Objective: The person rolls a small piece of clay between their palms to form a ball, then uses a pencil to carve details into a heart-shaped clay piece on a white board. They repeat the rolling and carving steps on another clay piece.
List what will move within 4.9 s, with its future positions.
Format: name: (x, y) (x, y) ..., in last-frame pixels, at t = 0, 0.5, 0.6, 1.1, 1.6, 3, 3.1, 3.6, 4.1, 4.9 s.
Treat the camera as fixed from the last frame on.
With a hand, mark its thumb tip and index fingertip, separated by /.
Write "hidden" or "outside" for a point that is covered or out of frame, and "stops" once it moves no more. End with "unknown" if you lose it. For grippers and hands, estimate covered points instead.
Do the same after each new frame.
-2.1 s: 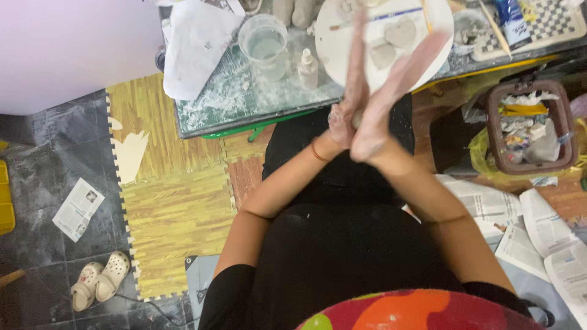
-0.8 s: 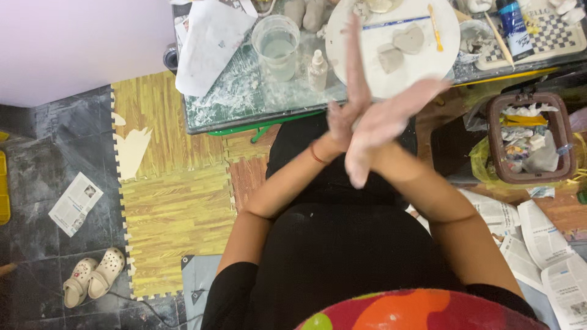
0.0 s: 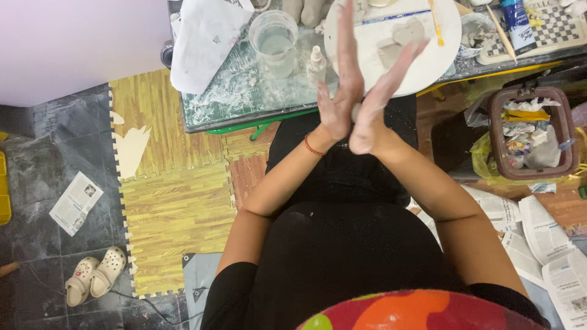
small grey clay ball: (356, 112) (365, 112) (367, 111) hidden hidden (366, 127) (369, 123) (364, 120) (368, 106) (361, 118)
left hand: (320, 85)/(335, 24) (335, 93)/(366, 41) (334, 95)/(366, 43) (354, 64)/(362, 20) (321, 81)/(365, 14) (333, 88)/(367, 24) (335, 90)/(372, 27) (334, 76)/(365, 25) (336, 67)/(362, 8) (334, 75)/(356, 18)
right hand: (368, 139)/(414, 54) (421, 82)/(381, 15) (428, 69)/(374, 14) (330, 159)/(336, 80) (319, 190)/(318, 136) (443, 93)/(448, 98) (454, 86)/(467, 82) (365, 164)/(443, 111) (395, 143)/(455, 52) (352, 88)/(412, 47)

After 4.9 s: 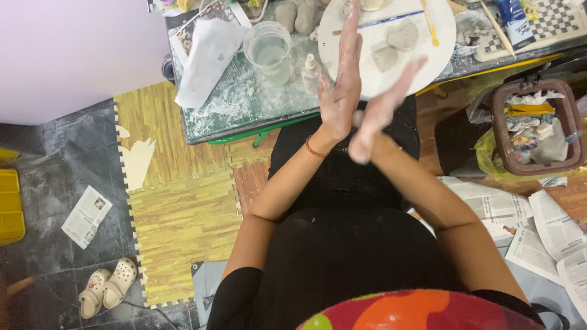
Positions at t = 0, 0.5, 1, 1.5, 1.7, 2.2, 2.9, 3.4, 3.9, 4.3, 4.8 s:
small grey clay ball: (358, 118) (362, 118) (369, 111) (377, 113) (367, 128) (360, 122) (371, 109) (368, 120) (365, 129) hidden hidden
left hand: (328, 77)/(348, 19) (346, 87)/(366, 24) (334, 87)/(360, 25) (353, 107)/(372, 39) (347, 80)/(369, 20) (340, 87)/(357, 22) (354, 86)/(381, 27) (386, 145)/(420, 89) (351, 136)/(393, 63) (348, 127)/(377, 57) (429, 120)/(447, 67)
right hand: (349, 89)/(406, 44) (372, 86)/(410, 43) (373, 97)/(427, 39) (400, 109)/(465, 27) (365, 170)/(401, 123) (356, 174)/(385, 119) (383, 94)/(455, 30) (376, 130)/(377, 84) (391, 96)/(413, 49) (363, 133)/(400, 71) (388, 100)/(394, 55)

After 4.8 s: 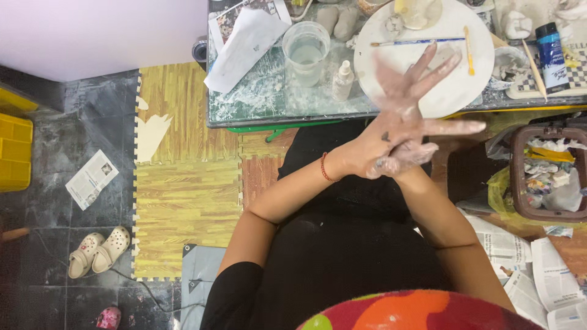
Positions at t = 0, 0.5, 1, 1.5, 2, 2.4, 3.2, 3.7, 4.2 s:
small grey clay ball: hidden hidden (391, 131) (390, 131) (388, 130) (388, 130) (371, 112) (383, 109) (387, 110)
left hand: (453, 142)/(480, 94) (398, 126)/(439, 82) (374, 110)/(406, 60) (369, 88)/(390, 42) (376, 132)/(401, 72) (363, 108)/(395, 67) (329, 67)/(378, 41) (341, 75)/(384, 50) (383, 120)/(391, 109)
right hand: (413, 118)/(426, 76) (414, 116)/(400, 81) (411, 103)/(450, 39) (382, 117)/(405, 69) (395, 122)/(436, 54) (417, 94)/(418, 37) (401, 104)/(398, 72) (376, 119)/(387, 102) (380, 119)/(386, 99)

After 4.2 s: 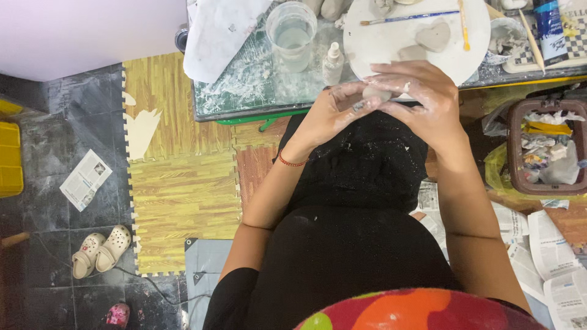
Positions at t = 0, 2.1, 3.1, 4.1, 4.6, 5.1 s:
small grey clay ball: (376, 93) (367, 136) (380, 128) (383, 126) (395, 128) (391, 123)
left hand: (372, 105)/(380, 92) (374, 130)/(390, 76) (345, 119)/(373, 46) (361, 77)/(410, 65) (396, 135)/(402, 129) (395, 127)/(397, 111)
right hand: (369, 104)/(374, 82) (353, 77)/(399, 33) (419, 91)/(435, 23) (373, 134)/(389, 107) (388, 134)/(395, 120) (388, 138)/(397, 112)

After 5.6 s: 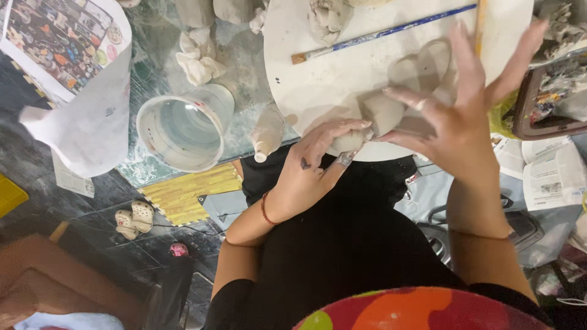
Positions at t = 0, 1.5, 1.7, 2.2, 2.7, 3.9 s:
yellow pencil-like sculpting tool: (480, 26) (460, 53) (509, 81) (455, 108) (489, 106) (452, 107)
heart-shaped clay piece: (422, 68) (403, 74) (400, 100) (390, 101) (390, 99) (378, 104)
left hand: (353, 156)/(357, 126) (390, 111)/(384, 64) (383, 133)/(387, 94) (377, 136)/(380, 99) (378, 137)/(379, 96) (375, 135)/(370, 90)
right hand: (378, 130)/(391, 86) (465, 96)/(469, 96) (496, 96)/(498, 93) (430, 111)/(446, 103) (457, 104)/(487, 79) (426, 110)/(438, 101)

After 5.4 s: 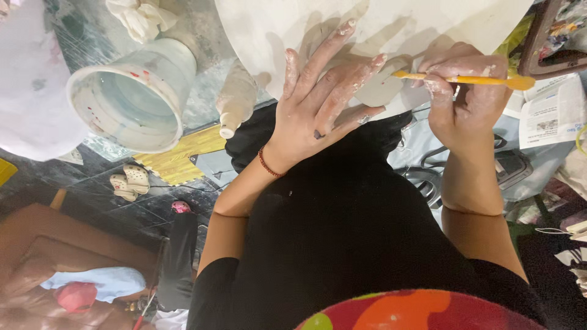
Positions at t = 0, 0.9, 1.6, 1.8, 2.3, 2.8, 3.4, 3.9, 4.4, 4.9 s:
yellow pencil-like sculpting tool: (464, 80) (443, 111) (419, 134) (404, 139) (406, 133) (408, 136) (402, 138) (407, 139) (415, 135) (435, 130)
left hand: (371, 105)/(366, 62) (373, 103)/(366, 56) (368, 113)/(367, 64) (383, 115)/(373, 59) (383, 108)/(365, 61) (384, 107)/(370, 61) (383, 108)/(365, 64) (380, 105)/(359, 63) (371, 106)/(355, 66) (367, 113)/(372, 68)
right hand: (430, 74)/(447, 66) (423, 97)/(442, 98) (398, 117)/(401, 123) (396, 121)/(405, 127) (396, 123)/(407, 122) (396, 123)/(404, 120) (394, 122)/(400, 127) (395, 122)/(406, 125) (400, 118)/(420, 123) (427, 120)/(452, 118)

